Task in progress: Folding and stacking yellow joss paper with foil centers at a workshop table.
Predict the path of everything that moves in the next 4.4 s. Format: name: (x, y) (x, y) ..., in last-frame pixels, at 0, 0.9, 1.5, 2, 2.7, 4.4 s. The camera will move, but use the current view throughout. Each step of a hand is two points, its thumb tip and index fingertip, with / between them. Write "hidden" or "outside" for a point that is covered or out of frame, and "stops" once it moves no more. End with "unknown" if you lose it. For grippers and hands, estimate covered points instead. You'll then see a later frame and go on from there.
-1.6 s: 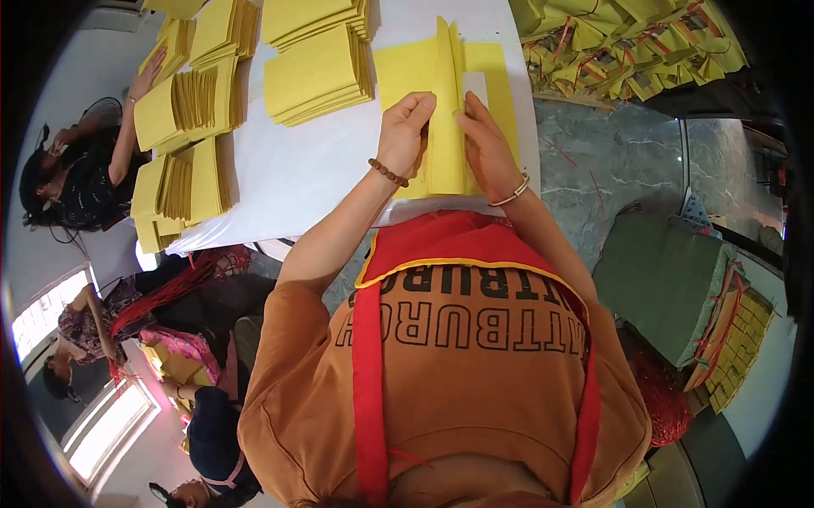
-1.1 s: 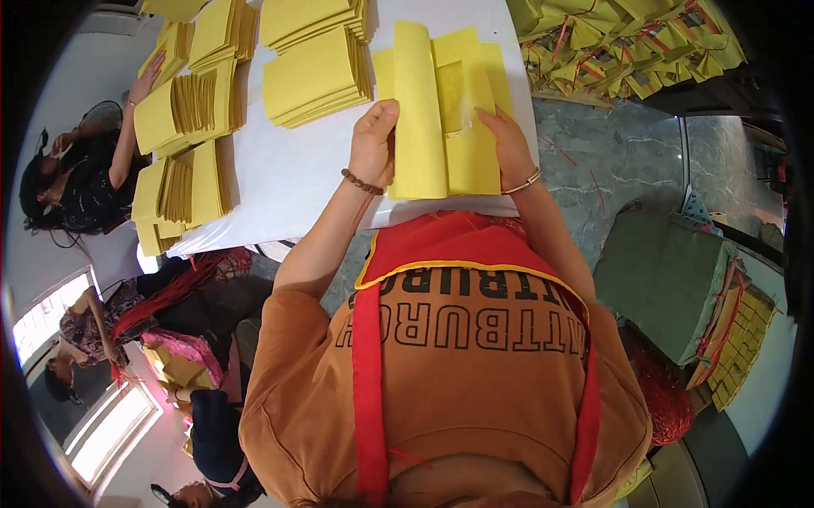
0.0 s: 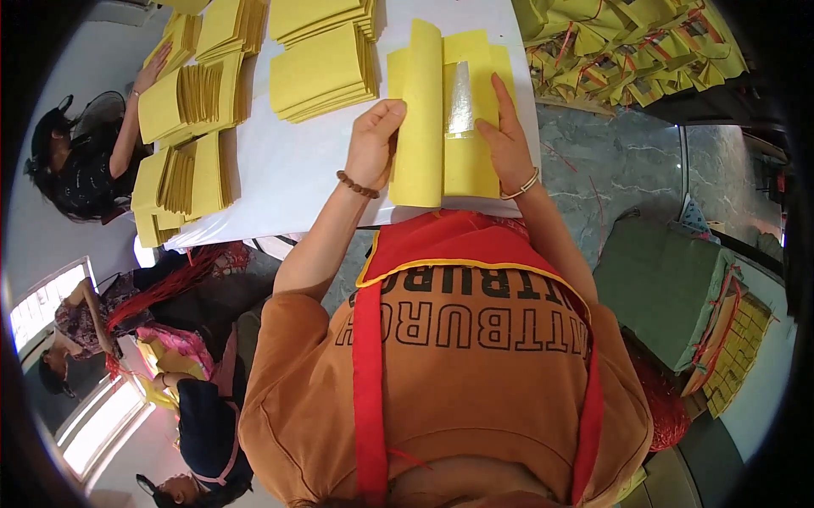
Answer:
yellow joss paper bunch with shiny foil: (448, 117) (448, 118) (421, 119) (441, 86) (494, 79) (444, 114)
left hand: (397, 105)/(411, 110) (393, 103)/(408, 108) (297, 114)/(312, 110) (307, 60)/(321, 49) (518, 133)/(526, 112) (397, 97)/(371, 63)
right hand: (477, 122)/(490, 76) (488, 110)/(478, 92) (498, 118)/(491, 97) (530, 96)/(513, 75) (555, 112)/(522, 92) (524, 102)/(490, 93)

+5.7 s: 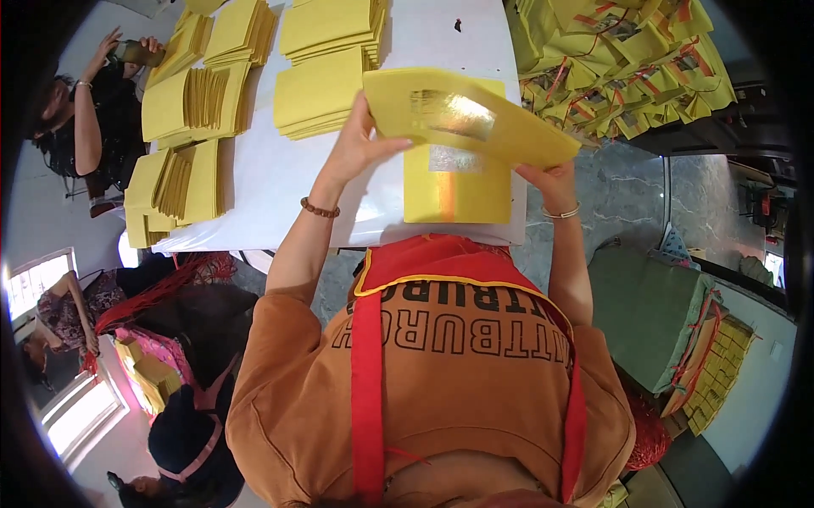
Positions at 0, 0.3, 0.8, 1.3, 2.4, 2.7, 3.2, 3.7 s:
yellow joss paper bunch with shiny foil: (460, 118) (458, 128) (460, 127) (467, 97) (462, 187) (466, 171) (458, 159) (457, 159)
left hand: (407, 137)/(383, 78) (406, 131)/(383, 80) (404, 129)/(399, 98) (398, 92)/(388, 64) (416, 218)/(435, 202) (424, 184)/(424, 178) (423, 162)/(420, 159) (424, 160)/(405, 145)
right hand: (515, 167)/(521, 136) (517, 165)/(523, 139) (515, 163)/(520, 137) (530, 126)/(531, 110) (500, 221)/(501, 203) (498, 206)/(496, 188) (494, 187)/(501, 159) (494, 184)/(500, 159)

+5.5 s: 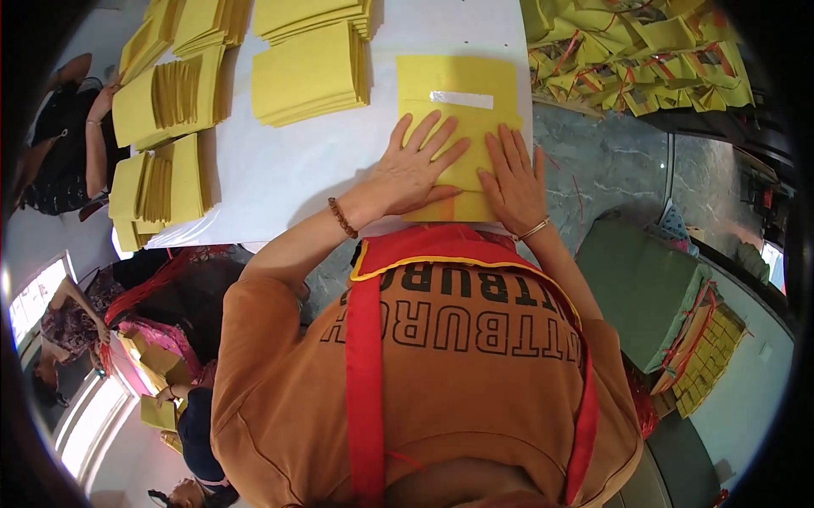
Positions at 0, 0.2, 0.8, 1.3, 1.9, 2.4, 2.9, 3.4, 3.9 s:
yellow joss paper bunch with shiny foil: (460, 150) (463, 150) (302, 56) (313, 71) (316, 74) (312, 67) (308, 77) stops
yellow joss paper sheets with foil and orange stripe: (460, 102) (460, 102) (460, 102) (460, 102) (460, 102) (460, 102) (460, 102) (459, 133) (463, 130)
left hand: (456, 189)/(467, 139) (456, 182)/(476, 151) (290, 79)/(306, 43) (315, 99)/(323, 67) (327, 112)/(329, 73) (325, 107)/(322, 62) (371, 136)/(373, 91) (426, 210)/(441, 187) (424, 187)/(421, 182)
right hand: (484, 174)/(492, 137) (492, 168)/(497, 135) (537, 153)/(535, 130) (507, 160)/(508, 137) (499, 163)/(505, 140) (507, 160)/(514, 132) (508, 167)/(513, 142) (510, 164)/(495, 159) (534, 165)/(506, 132)

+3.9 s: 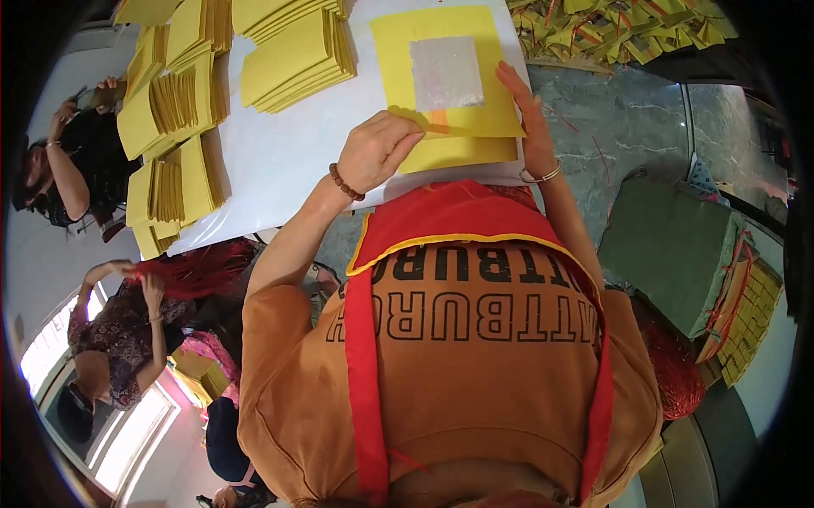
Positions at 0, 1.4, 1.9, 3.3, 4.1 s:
left hand: (418, 141)/(415, 136) (429, 171)/(433, 151) (424, 149)/(419, 145) (417, 135)/(427, 130) (422, 156)/(431, 141)
right hand: (529, 99)/(495, 73) (496, 119)/(477, 91) (523, 121)/(493, 120) (499, 145)/(493, 107) (500, 124)/(492, 105)

